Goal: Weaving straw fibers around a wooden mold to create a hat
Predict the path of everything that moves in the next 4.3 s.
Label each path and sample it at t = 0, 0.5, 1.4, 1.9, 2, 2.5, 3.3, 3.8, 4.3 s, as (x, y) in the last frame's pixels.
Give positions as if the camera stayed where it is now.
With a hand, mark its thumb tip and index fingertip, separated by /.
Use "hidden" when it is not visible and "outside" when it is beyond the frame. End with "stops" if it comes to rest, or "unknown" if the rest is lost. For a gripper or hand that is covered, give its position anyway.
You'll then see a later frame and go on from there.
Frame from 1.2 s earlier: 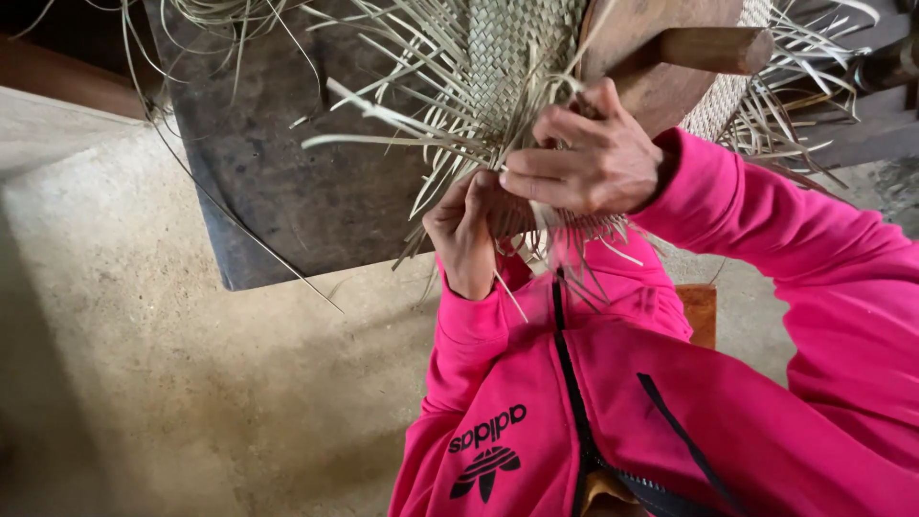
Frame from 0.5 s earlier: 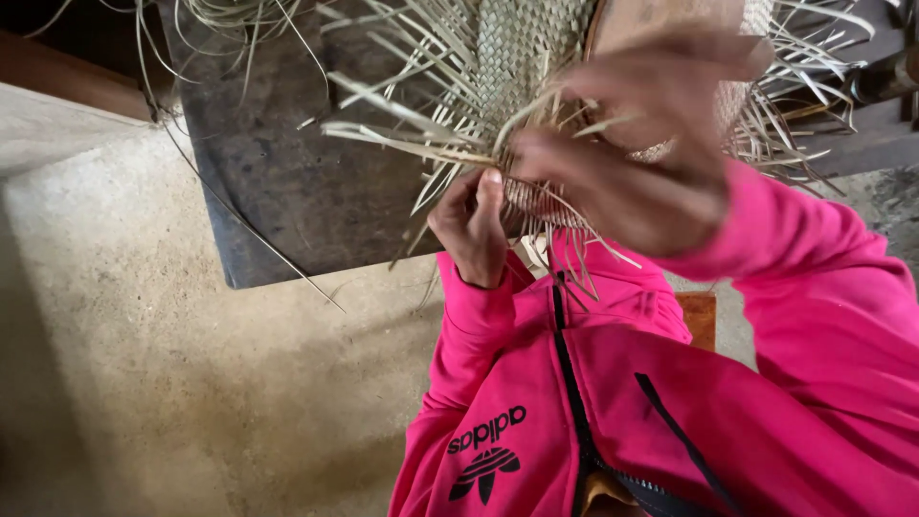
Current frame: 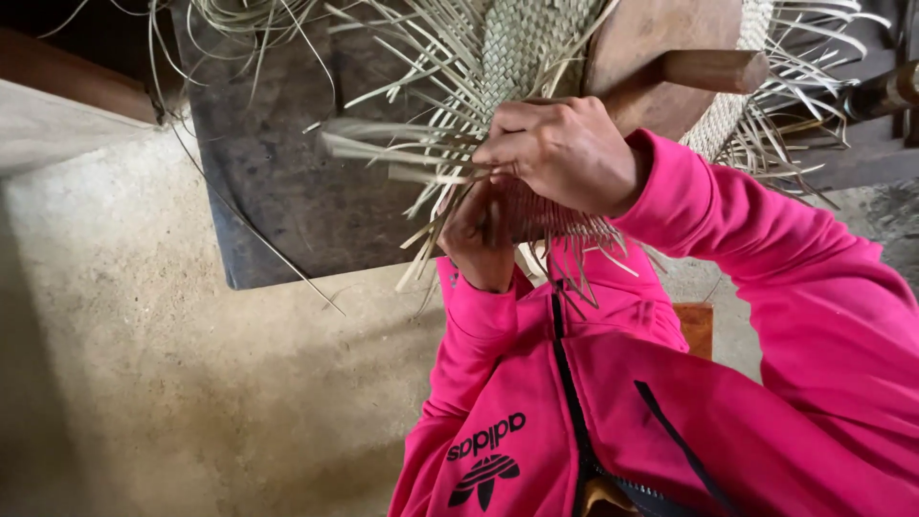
left hand: (490, 198)/(494, 185) (492, 172)/(508, 186) (496, 183)/(498, 179) (498, 162)/(498, 177) (501, 165)/(499, 178) (491, 177)/(497, 204) (483, 193)/(488, 193) (491, 184)/(496, 182) (489, 182)/(489, 171)
right hand: (490, 164)/(494, 166) (539, 180)/(525, 182) (493, 133)/(489, 160) (553, 207)/(537, 233) (528, 173)/(515, 191) (500, 261)/(493, 257) (510, 194)/(514, 182) (504, 141)/(517, 152) (500, 163)/(487, 169)

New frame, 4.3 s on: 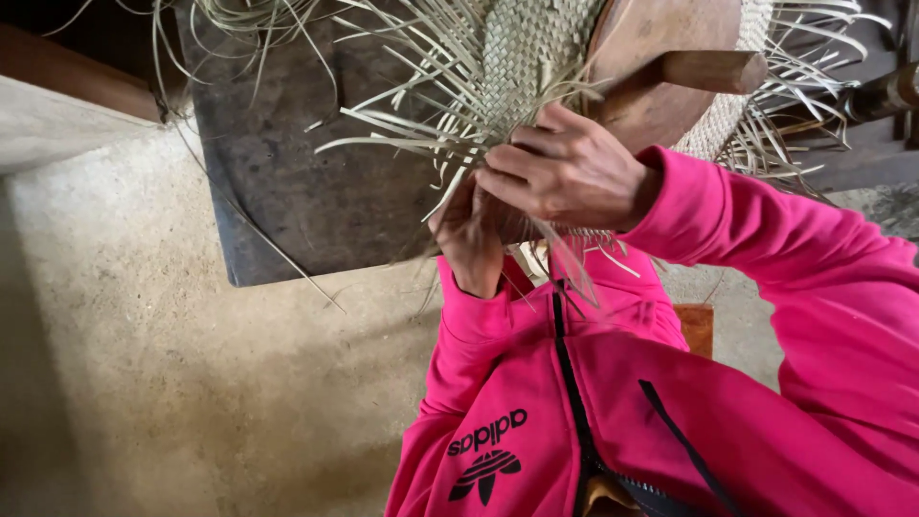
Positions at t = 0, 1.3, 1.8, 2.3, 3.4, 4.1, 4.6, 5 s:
partly woven straw hat: (540, 79) (532, 66) (534, 72) (538, 53) (538, 64) (543, 67) (535, 79) (534, 79)
left hand: (488, 179)/(488, 168) (490, 186)/(491, 166) (492, 170)/(492, 162) (489, 164)/(501, 168) (509, 166)/(505, 170) (486, 156)/(484, 125) (483, 171)/(457, 139) (401, 233)/(403, 228)
right hand: (499, 160)/(486, 166) (485, 140)/(486, 155) (490, 160)/(487, 163) (495, 118)/(485, 140) (514, 140)/(501, 163) (507, 177)/(487, 197) (475, 259)/(467, 261) (496, 195)/(502, 189)

